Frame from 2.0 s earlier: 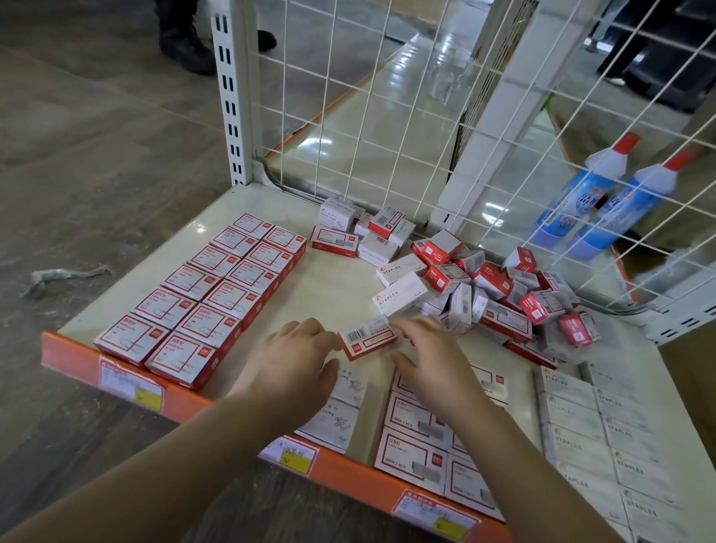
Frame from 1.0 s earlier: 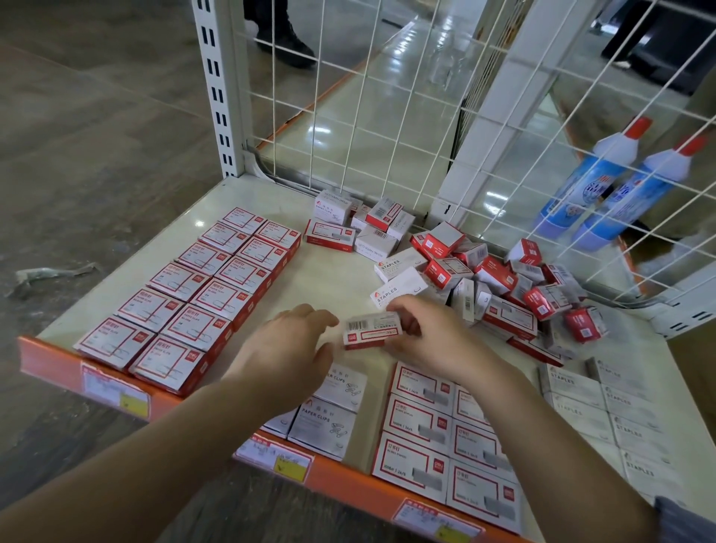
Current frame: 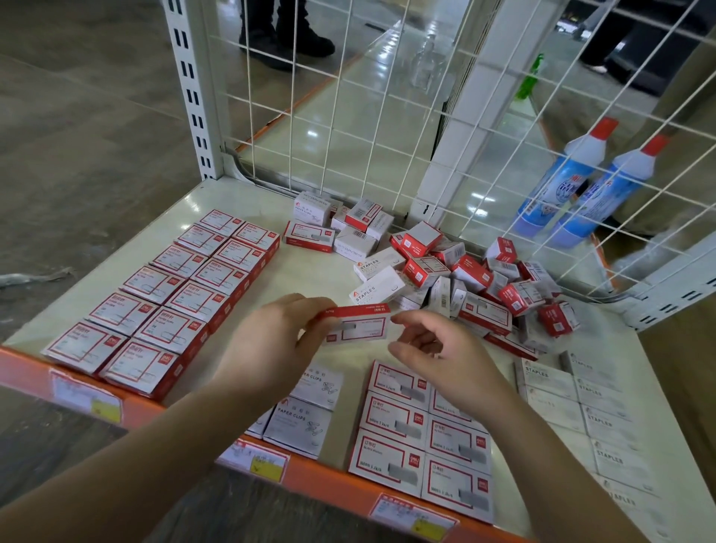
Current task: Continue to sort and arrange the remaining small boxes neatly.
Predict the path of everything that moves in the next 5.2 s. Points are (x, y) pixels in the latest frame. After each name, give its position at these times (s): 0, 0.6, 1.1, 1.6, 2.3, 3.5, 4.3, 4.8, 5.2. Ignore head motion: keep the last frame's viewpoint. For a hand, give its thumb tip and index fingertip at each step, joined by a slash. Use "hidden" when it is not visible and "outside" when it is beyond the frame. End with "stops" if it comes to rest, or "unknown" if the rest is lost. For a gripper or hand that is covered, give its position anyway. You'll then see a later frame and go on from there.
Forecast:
red and white staples box: (356, 324) (374, 340) (378, 350) (373, 332) (375, 333) (420, 351) (420, 349) (427, 356) (426, 355)
left hand: (342, 308)/(342, 305) (350, 328)/(351, 305) (375, 312)/(374, 312) (357, 297)/(355, 308) (346, 340)/(347, 328) (382, 333)/(383, 314) (396, 336)/(404, 314) (412, 346)/(422, 327) (415, 347)/(422, 324)
right hand: (387, 340)/(384, 314) (396, 327)/(387, 321) (389, 316)/(375, 312) (363, 358)/(362, 335) (391, 354)/(384, 311) (427, 362)/(425, 330) (440, 355)/(432, 332) (438, 362)/(425, 340) (437, 360)/(423, 336)

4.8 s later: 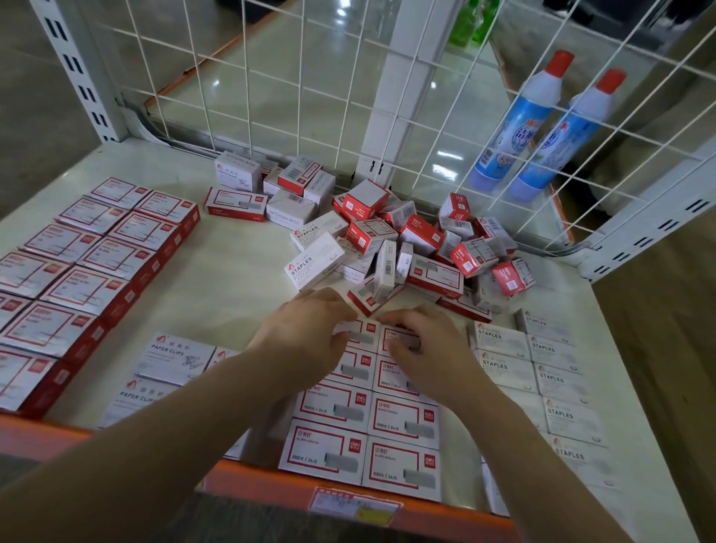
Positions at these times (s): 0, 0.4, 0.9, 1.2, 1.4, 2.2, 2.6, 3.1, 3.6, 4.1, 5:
red and white staples box: (359, 333) (358, 332) (345, 329) stops
white staples box: (385, 269) (385, 269) (385, 269) (387, 262) (387, 273) (371, 317) (365, 318) (364, 319) (381, 327) (448, 340) (568, 321)
left hand: (353, 320)/(366, 298) (357, 321)/(366, 295) (339, 301)/(351, 283) (322, 304)/(331, 289) (315, 303)/(326, 284) (339, 306)/(346, 302) (328, 324)/(337, 297) (328, 319)/(337, 292) (312, 322)/(320, 299) (346, 337)/(362, 322) (538, 348)/(536, 324)
right hand: (384, 334)/(370, 311) (383, 332)/(369, 307) (385, 292)/(393, 289) (379, 271)/(390, 289) (392, 275)/(396, 293) (398, 305)/(392, 286) (376, 340)/(381, 303) (373, 341)/(383, 308) (392, 348)/(399, 313) (461, 361)/(471, 325) (585, 333)/(585, 309)

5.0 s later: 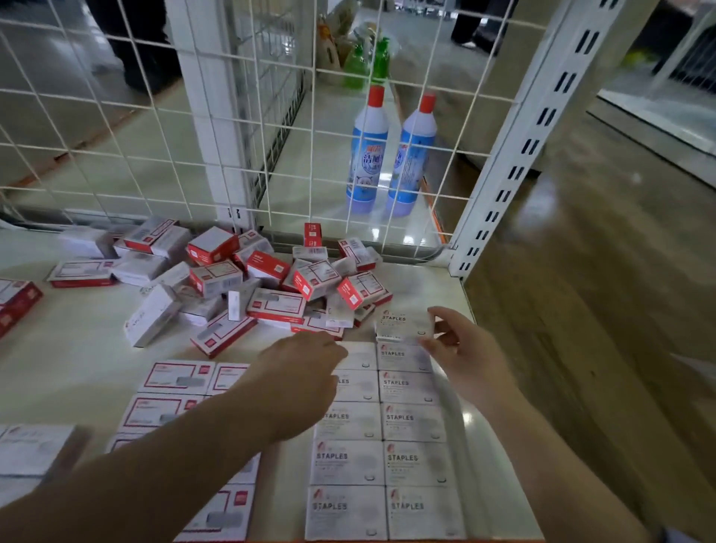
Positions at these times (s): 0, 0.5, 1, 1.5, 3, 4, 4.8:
white staples box: (404, 324) (408, 308) (399, 304) (399, 308) (396, 303) stops
red and white paper clip box: (362, 290) (362, 290) (362, 290) (362, 290) (362, 290) (364, 289) (321, 356)
left hand: (349, 357)/(360, 334) (404, 350)/(404, 323) (406, 348)/(407, 327) (404, 342)/(403, 333) (404, 345)/(402, 325) (311, 330)/(314, 306) (305, 325)/(310, 344)
right hand: (418, 332)/(421, 308) (422, 308)/(418, 309) (410, 304)/(406, 302) (415, 311)/(405, 303) (414, 312)/(411, 284) (355, 299)/(367, 277) (329, 373)/(320, 309)

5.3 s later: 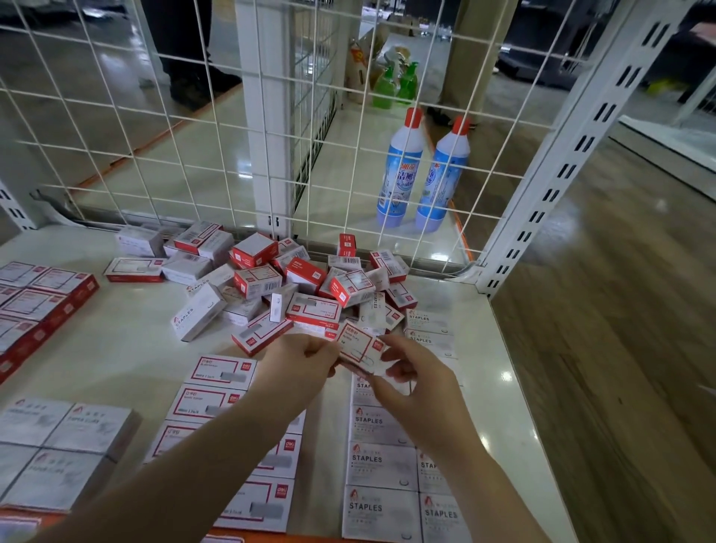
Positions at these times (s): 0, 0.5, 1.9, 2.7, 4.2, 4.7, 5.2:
red and white paper clip box: (361, 348) (361, 385) (357, 360) (177, 310) (72, 255) (64, 255) (52, 255)
left hand: (333, 337)/(342, 351) (333, 361)/(339, 361) (338, 362)/(337, 352) (70, 329)/(88, 299) (24, 278)/(54, 264) (26, 278)/(52, 261) (26, 277)/(51, 259)
right hand: (365, 375)/(371, 329) (384, 381)/(369, 352) (362, 386)/(361, 336) (177, 323)/(186, 290) (74, 264)/(89, 248) (69, 255)/(81, 244) (55, 253)/(68, 240)

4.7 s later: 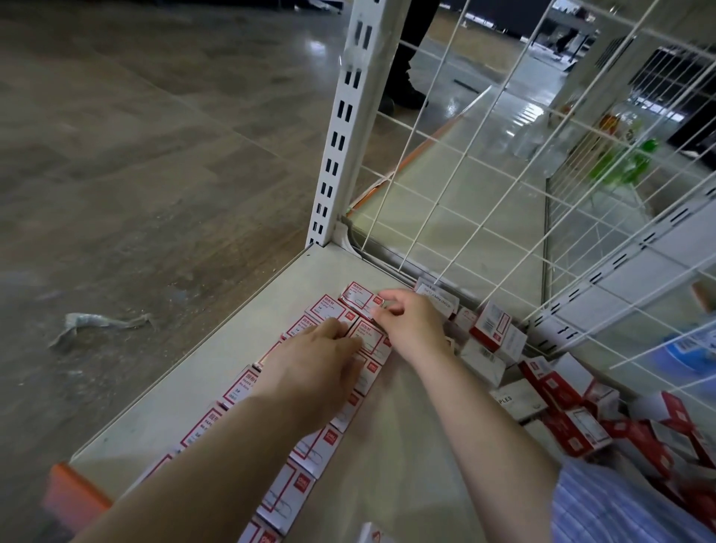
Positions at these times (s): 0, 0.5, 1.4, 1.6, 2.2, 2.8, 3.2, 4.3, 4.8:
white paper clip box: (436, 298) (436, 298) (436, 298) (426, 302) (429, 308) (455, 360) (468, 416) (440, 469) (425, 471)
left hand: (367, 342)/(375, 318) (369, 342)/(378, 317) (371, 352)/(375, 319) (374, 360)/(374, 316) (393, 368)/(391, 334) (422, 379)/(409, 342) (437, 413)/(439, 396) (405, 473)/(405, 427) (387, 500)/(381, 487)
right hand: (372, 304)/(375, 289) (363, 299)/(366, 281) (385, 300)/(384, 285) (418, 307)/(417, 293) (446, 314)/(450, 301) (487, 348)/(474, 341) (502, 401)/(482, 381) (447, 483)/(451, 434) (435, 473)/(434, 435)

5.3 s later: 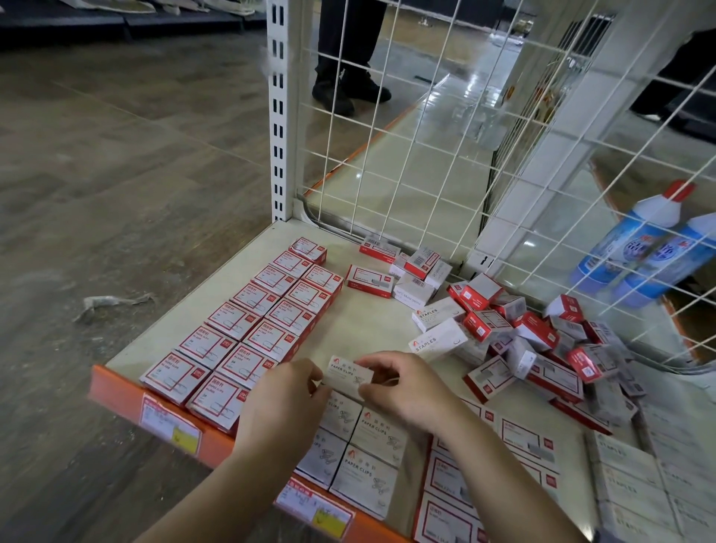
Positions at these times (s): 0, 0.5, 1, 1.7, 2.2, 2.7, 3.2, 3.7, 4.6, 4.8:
white staples box: (439, 339) (439, 339) (438, 342) (443, 348) (525, 388) (537, 417) (544, 424) (605, 464) (711, 468) (698, 450)
left hand: (333, 372)/(329, 374) (330, 373)/(326, 384) (372, 360)/(372, 334) (401, 360)/(399, 337) (464, 375)/(459, 365) (490, 413)/(487, 383) (493, 407)/(495, 390) (529, 446)/(530, 421) (661, 482)/(649, 441) (661, 481)/(650, 444)
right hand: (355, 382)/(348, 355) (354, 389)/(349, 364) (450, 347)/(441, 318) (457, 353)/(453, 326) (521, 411)/(543, 384) (537, 442)/(548, 401) (540, 446)/(563, 414) (602, 484)/(624, 457) (707, 483)/(713, 466) (694, 461)/(697, 440)

